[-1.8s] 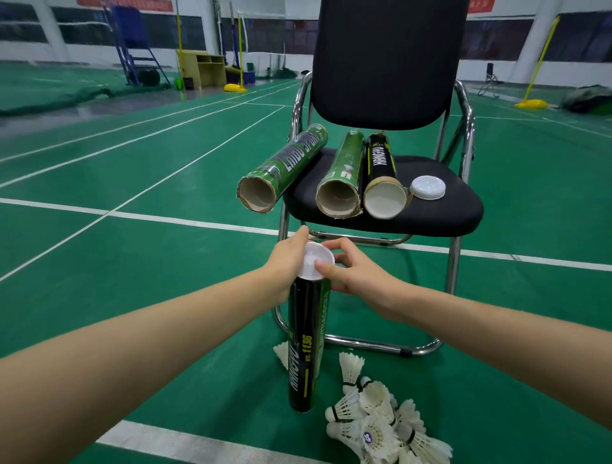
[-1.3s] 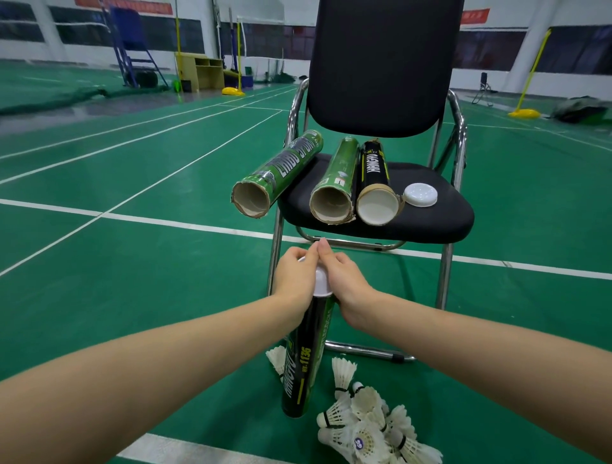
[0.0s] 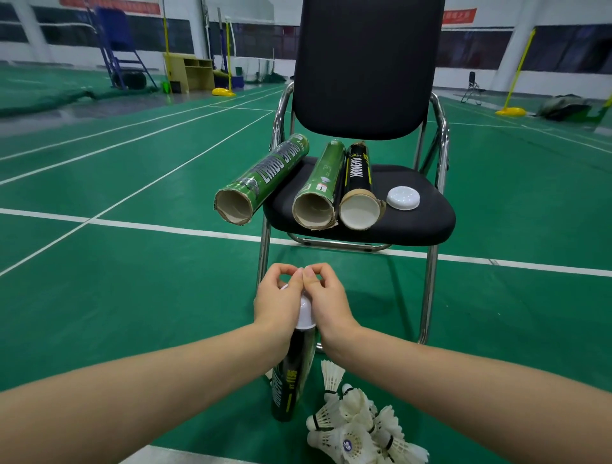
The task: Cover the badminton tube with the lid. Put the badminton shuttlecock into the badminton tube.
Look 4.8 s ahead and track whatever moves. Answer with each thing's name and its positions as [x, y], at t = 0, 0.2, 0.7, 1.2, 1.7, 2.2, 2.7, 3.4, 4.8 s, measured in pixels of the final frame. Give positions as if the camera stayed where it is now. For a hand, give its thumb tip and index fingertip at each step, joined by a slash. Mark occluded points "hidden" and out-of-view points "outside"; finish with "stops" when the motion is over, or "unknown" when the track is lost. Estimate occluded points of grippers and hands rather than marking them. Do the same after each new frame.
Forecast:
black shuttlecock tube: [293, 364] [289, 363] [289, 366] [277, 383] [282, 405] [278, 375] [258, 210] [287, 171] hidden
white plastic tube lid: [304, 311] [294, 311] [297, 315] [278, 330] [295, 363] [293, 427] outside [274, 224] [303, 226]
green and black shuttlecock tube: [322, 183] [322, 183] [322, 183] [322, 183] [322, 183] [322, 183] [322, 183] [332, 185] [327, 159]
left hand: [303, 271]/[303, 276] [298, 284]/[305, 286] [288, 272]/[292, 275] [263, 285]/[269, 300] [274, 313]/[293, 338] [251, 308]/[320, 323] [236, 302]/[325, 264] [250, 175]/[283, 178] [340, 162]/[327, 82]
right hand: [301, 269]/[297, 278] [295, 269]/[292, 287] [299, 273]/[296, 280] [273, 281]/[271, 304] [275, 309]/[282, 344] [259, 336]/[290, 290] unknown

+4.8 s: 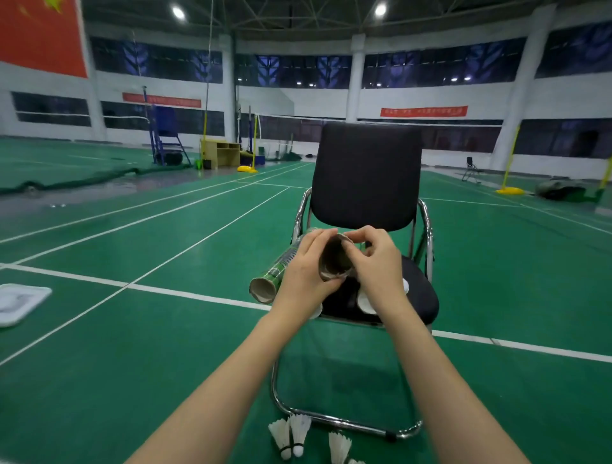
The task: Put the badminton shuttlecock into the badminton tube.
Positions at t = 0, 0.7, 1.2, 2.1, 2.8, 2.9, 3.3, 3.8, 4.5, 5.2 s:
green and black shuttlecock tube: [335, 256] [395, 253] [418, 404] outside outside outside outside outside outside outside
left hand: [341, 275]/[334, 231] [363, 282]/[344, 219] [371, 411]/[362, 361] outside outside outside outside/[316, 463] outside outside outside
right hand: [345, 241]/[343, 239] [380, 288]/[377, 225] [395, 440]/[394, 374] outside outside outside outside outside outside outside

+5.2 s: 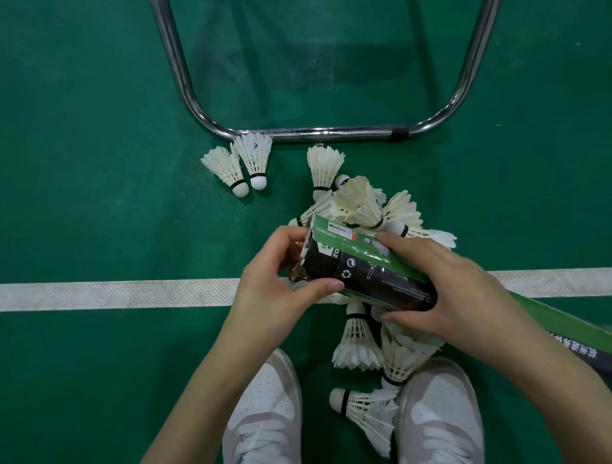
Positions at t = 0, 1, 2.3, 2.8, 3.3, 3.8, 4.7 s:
green and black shuttlecock tube: [454, 298] [466, 299] [459, 299] [458, 299] [459, 297] [491, 294] [483, 304]
all-white shuttlecock: [321, 248] [321, 248] [294, 277] [296, 279] [282, 249] [291, 241] [348, 265]
left hand: [348, 285]/[327, 245] [310, 271]/[307, 233] [287, 285]/[262, 232] [282, 279]/[285, 249] [270, 252]/[260, 223] [276, 240]/[263, 214] [376, 288]/[357, 223]
right hand: [377, 322]/[370, 234] [406, 322]/[401, 234] [398, 325]/[393, 240] [397, 322]/[394, 237] [400, 323]/[397, 233] [438, 321]/[436, 237] [422, 334]/[408, 252]

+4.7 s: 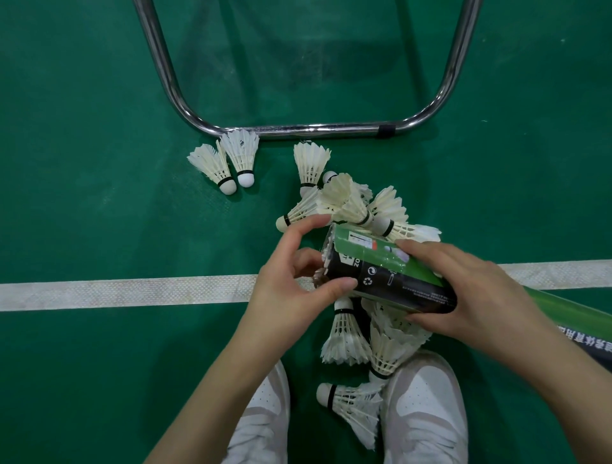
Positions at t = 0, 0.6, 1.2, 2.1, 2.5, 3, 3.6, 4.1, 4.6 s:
green and black shuttlecock tube: [464, 297] [457, 297] [464, 296] [595, 341] [484, 294] [420, 259] [437, 289] [438, 294] [441, 295]
white shuttlecock with black band: hidden hidden hidden hidden [307, 270] [250, 269] [234, 253] [262, 263] [268, 267]
left hand: [358, 282]/[338, 218] [363, 294]/[345, 213] [363, 289]/[346, 210] [376, 284]/[375, 241] [333, 269]/[330, 231] [246, 266]/[233, 234] [230, 254]/[215, 222] [257, 266]/[250, 236] [296, 280]/[272, 229]
right hand: [405, 327]/[391, 246] [388, 326]/[372, 244] [392, 324]/[374, 242] [498, 334]/[503, 260] [387, 295]/[380, 233] [331, 268]/[320, 213] [363, 301]/[355, 234] [356, 308]/[346, 242] [357, 312]/[346, 245]

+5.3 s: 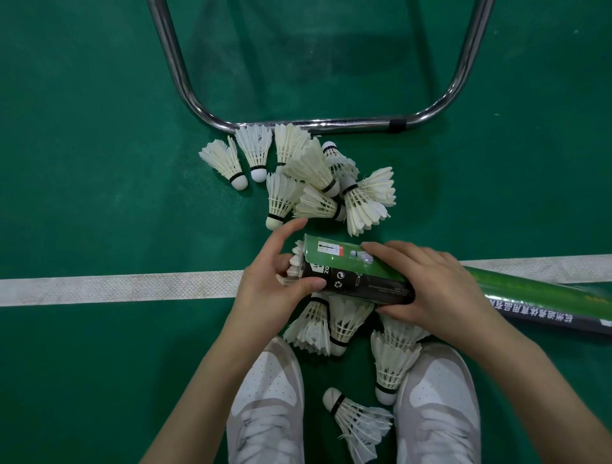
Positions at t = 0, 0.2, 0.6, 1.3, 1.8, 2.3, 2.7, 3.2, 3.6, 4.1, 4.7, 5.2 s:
green and black shuttlecock tube: [457, 287] [454, 287] [454, 288] [455, 289] [452, 287] [454, 286] [453, 288] [452, 289] [452, 289] [452, 290] [447, 295] [446, 293]
white shuttlecock with black band: [272, 292] [272, 292] [272, 292] [272, 292] [271, 280] [267, 261] [260, 249] [292, 255] [290, 260] [290, 270] hidden hidden
left hand: [320, 282]/[312, 219] [317, 276]/[309, 211] [335, 288]/[315, 214] [317, 278]/[301, 217] [273, 290]/[257, 267] [254, 263]/[239, 235] [241, 250]/[227, 221] [297, 266]/[291, 236] [326, 285]/[299, 228] [319, 284]/[296, 223] [338, 295]/[307, 218] [332, 293]/[294, 210]
right hand: [375, 311]/[363, 241] [373, 309]/[359, 239] [372, 313]/[358, 244] [372, 311]/[356, 241] [371, 307]/[359, 237] [373, 309]/[361, 237] [372, 310]/[360, 240] [371, 313]/[357, 242] [371, 316]/[357, 246] [370, 314]/[356, 245] [365, 320]/[350, 248] [364, 322]/[349, 249]

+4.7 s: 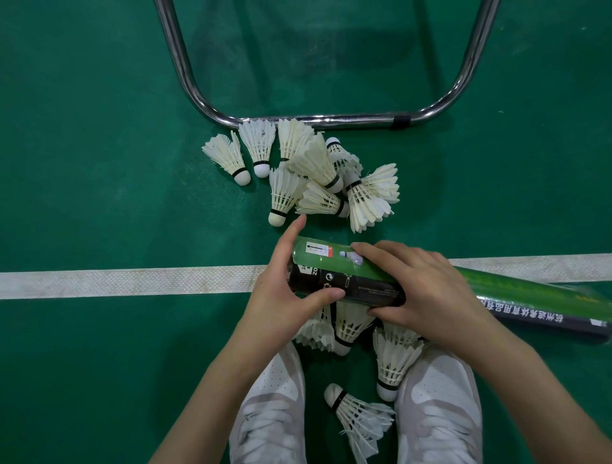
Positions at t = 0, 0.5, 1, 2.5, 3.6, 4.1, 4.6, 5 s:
white shuttlecock with black band: [318, 328] [318, 328] [318, 328] [299, 289] [287, 267] [281, 285] hidden hidden
left hand: [341, 290]/[310, 213] [335, 288]/[297, 204] [317, 291]/[304, 226] [311, 315]/[302, 270] [307, 294]/[294, 259] [323, 298]/[294, 248] [316, 296]/[295, 242] [322, 296]/[298, 230]
right hand: [368, 316]/[353, 244] [367, 318]/[352, 244] [371, 315]/[357, 242] [383, 307]/[375, 233] [370, 321]/[355, 248] [367, 332]/[352, 256] stops

